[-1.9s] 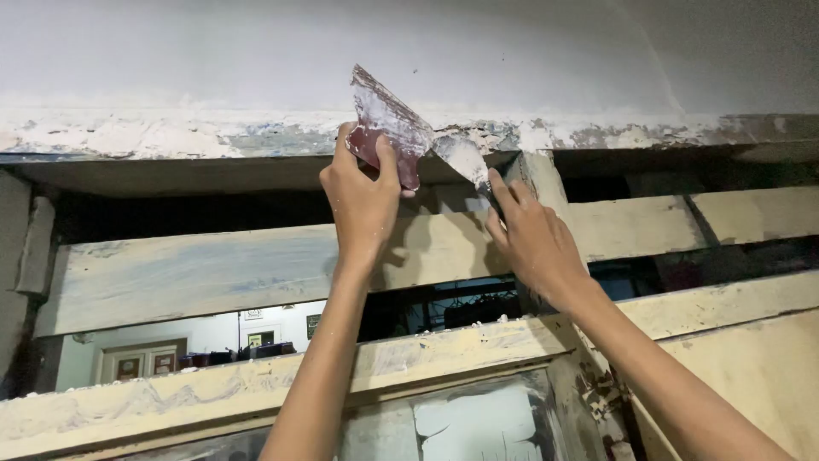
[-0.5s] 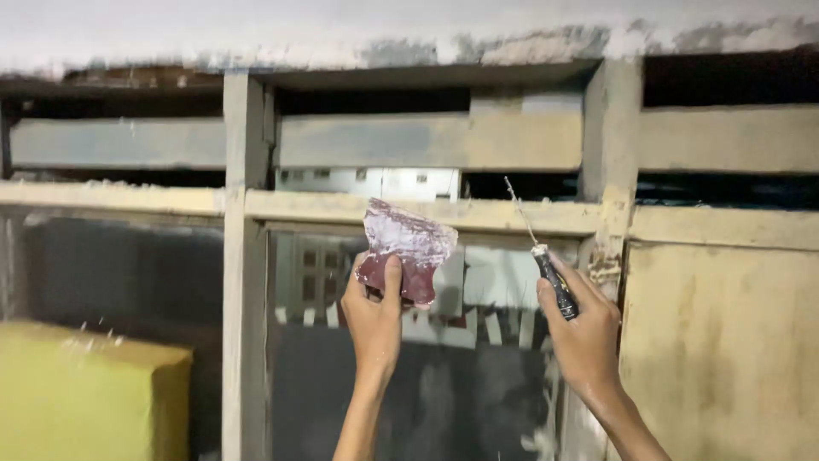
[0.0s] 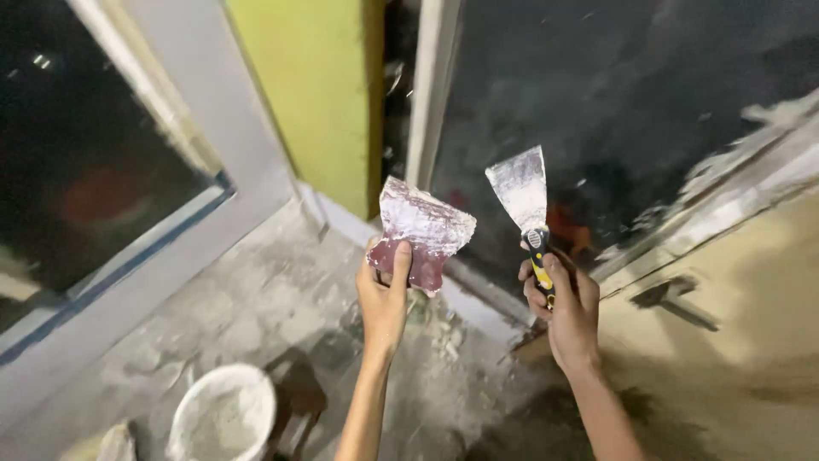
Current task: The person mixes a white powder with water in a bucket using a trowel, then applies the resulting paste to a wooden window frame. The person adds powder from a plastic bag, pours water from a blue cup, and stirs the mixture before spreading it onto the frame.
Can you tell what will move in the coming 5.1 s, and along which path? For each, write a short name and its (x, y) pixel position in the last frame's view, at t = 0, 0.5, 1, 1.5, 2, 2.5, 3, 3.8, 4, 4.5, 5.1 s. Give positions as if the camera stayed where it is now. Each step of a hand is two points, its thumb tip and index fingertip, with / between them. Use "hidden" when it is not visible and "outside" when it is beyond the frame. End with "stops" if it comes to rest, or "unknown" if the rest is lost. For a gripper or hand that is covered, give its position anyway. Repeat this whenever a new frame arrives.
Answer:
maroon plastic scraper: (420, 237) (312, 440) (273, 434) (296, 402) (305, 389) (312, 386) stops
putty knife with black and yellow handle: (534, 233) (382, 408) (357, 415) (331, 385) (349, 382) stops
translucent plastic bag of white powder: hidden (211, 377) (211, 377) (211, 377) (211, 377) (211, 377) (211, 377) (198, 373) (190, 380) outside outside
left hand: (403, 246)/(407, 245) (293, 452)/(283, 453) (259, 421)/(261, 426) (283, 400)/(280, 405) (272, 405)/(278, 386) (213, 437)/(209, 420) (166, 428)/(160, 413) (167, 411)/(158, 404) (159, 421)/(150, 414) (230, 446)/(256, 452) outside
right hand: (550, 261)/(529, 255) (387, 419)/(382, 415) (352, 412)/(361, 413) (318, 381)/(326, 378) (333, 388)/(341, 365) (244, 420)/(253, 395) (199, 397)/(201, 377) (188, 361)/(188, 359) (170, 360)/(174, 354) (218, 431)/(232, 421) (295, 400)/(306, 398)

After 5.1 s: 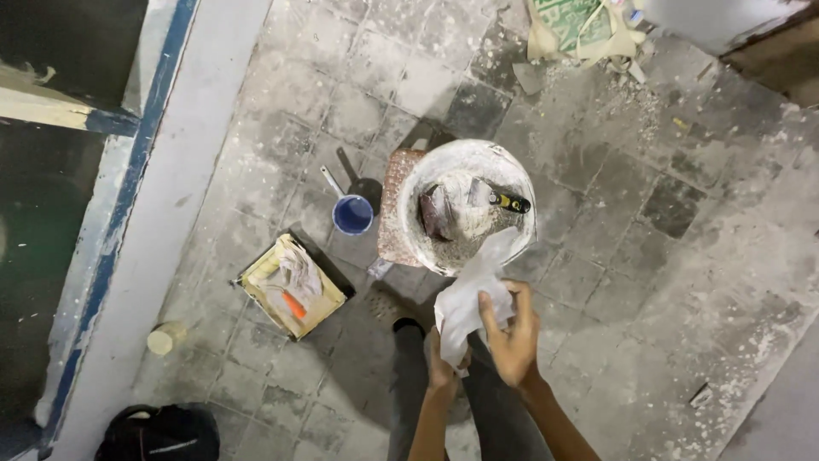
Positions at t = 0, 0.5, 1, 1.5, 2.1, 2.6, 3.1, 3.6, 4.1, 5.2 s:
translucent plastic bag of white powder: (473, 295) (480, 306) (453, 311) (429, 311) (429, 308) (426, 313) (433, 314) (444, 308) (446, 304) (453, 306)
left hand: (434, 325)/(462, 326) (448, 345)/(455, 343) (410, 350)/(407, 340) (369, 356)/(378, 341) (365, 332)/(387, 325) (386, 340)/(374, 328) (381, 339)/(385, 331) (398, 351)/(394, 337) (394, 342)/(392, 328) (399, 352)/(396, 345)
right hand: (482, 296)/(494, 286) (509, 268)/(503, 267) (486, 248)/(495, 231) (476, 249)/(478, 239) (484, 248)/(478, 244) (469, 257)/(476, 243) (474, 256)/(475, 248) (482, 257)/(482, 266) (487, 252)/(486, 254) (485, 251)/(485, 251)

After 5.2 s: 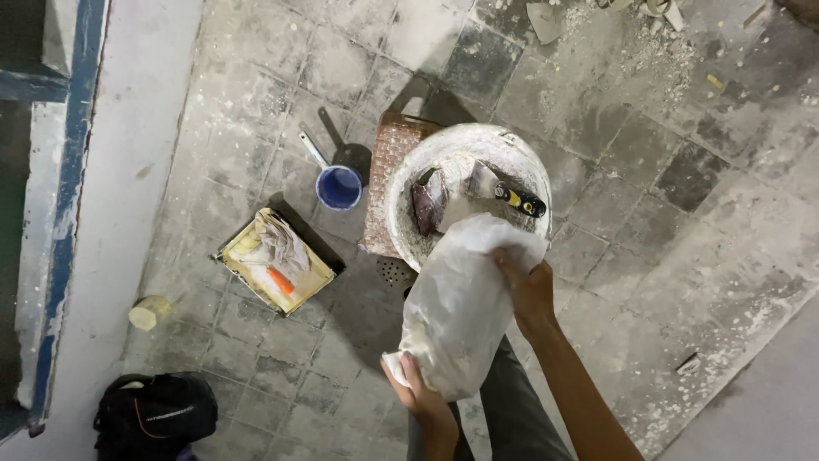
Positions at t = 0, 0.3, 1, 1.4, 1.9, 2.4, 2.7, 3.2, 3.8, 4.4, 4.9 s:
translucent plastic bag of white powder: (461, 305) (464, 318) (466, 315) (459, 321) (451, 318) (452, 318) (461, 309) (465, 313) (458, 318) (457, 308) (460, 293)
left hand: (404, 360)/(400, 348) (420, 368)/(396, 363) (465, 403)/(399, 346) (463, 413)/(386, 353) (414, 372)/(385, 348) (392, 353)/(383, 342) (412, 347)/(403, 338) (412, 353)/(404, 347) (409, 372)/(399, 362) (400, 359)/(392, 349) (404, 324)/(399, 307)
right hand: (499, 253)/(498, 250) (498, 256)/(500, 253) (509, 255)/(509, 253) (499, 257)/(499, 252) (484, 260)/(489, 254) (496, 272)/(495, 263) (497, 268)/(497, 255) (499, 274)/(502, 266) (493, 272)/(496, 264) (493, 281)/(490, 273) (474, 311)/(476, 299)

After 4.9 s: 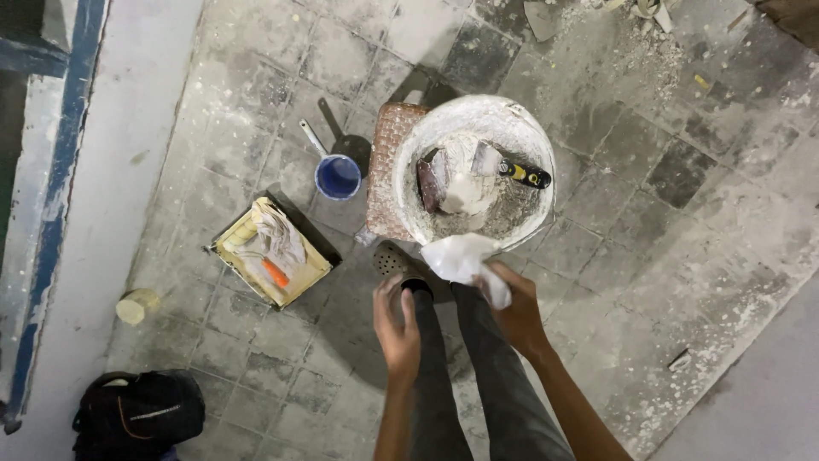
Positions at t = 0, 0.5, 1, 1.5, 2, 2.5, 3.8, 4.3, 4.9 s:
translucent plastic bag of white powder: (463, 262) (469, 274) (492, 258) (525, 306) (466, 364) (379, 339) (314, 255) (299, 220) (287, 239)
left hand: (407, 293)/(401, 277) (435, 263)/(440, 251) (460, 267)/(458, 260) (473, 329)/(467, 317) (391, 436)/(382, 436) (287, 446)/(278, 456) (249, 293)/(251, 292) (243, 231)/(241, 230) (274, 305)/(272, 301)
right hand: (477, 280)/(478, 269) (486, 297)/(487, 280) (521, 277)/(522, 263) (562, 354)/(561, 342) (475, 418)/(474, 414) (405, 413)/(396, 406) (314, 278)/(309, 273) (284, 235)/(281, 230) (328, 277)/(325, 265)

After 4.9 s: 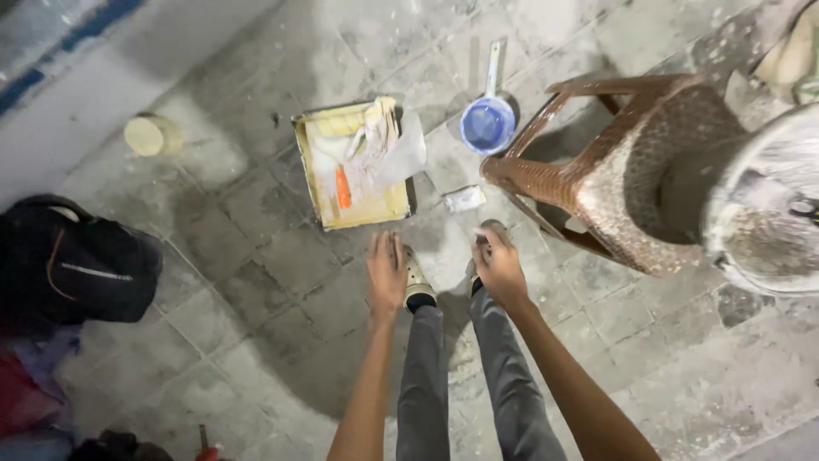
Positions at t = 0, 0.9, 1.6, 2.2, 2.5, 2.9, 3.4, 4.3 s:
blue cup with white handle: (488, 124) (488, 124) (490, 151) (465, 128) (481, 160) (623, 238) outside outside
left hand: (398, 238)/(391, 231) (464, 239)/(458, 224) (454, 197)/(447, 180) (443, 187)/(439, 179) (440, 204)/(432, 188) (568, 258)/(559, 225) (770, 331)/(758, 291) (676, 253)/(647, 258)
right hand: (473, 245)/(476, 230) (525, 238)/(528, 215) (494, 130)/(490, 106) (486, 124)/(503, 134) (497, 198)/(498, 187) (653, 325)/(624, 318) outside outside

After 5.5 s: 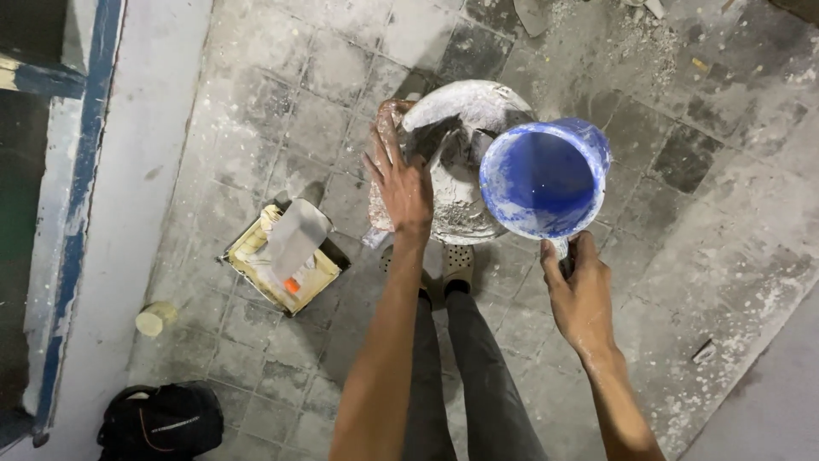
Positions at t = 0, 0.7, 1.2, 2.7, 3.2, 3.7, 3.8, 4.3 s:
blue cup with white handle: (544, 178) (525, 172) (521, 175) (475, 164) (475, 162) (482, 180) (495, 187) (529, 198)
left hand: (415, 170)/(420, 175) (423, 198)/(409, 164) (411, 205)/(397, 178) (389, 206)/(375, 184) (386, 205)/(371, 184) (381, 205)/(369, 184) (381, 206)/(368, 184) (393, 216)/(382, 193)
right hand: (545, 242)/(558, 257) (527, 240)/(549, 237) (522, 245)/(547, 238) (476, 229)/(501, 222) (475, 226)/(498, 219) (489, 245)/(508, 248) (500, 252)/(513, 257) (525, 263)/(547, 265)

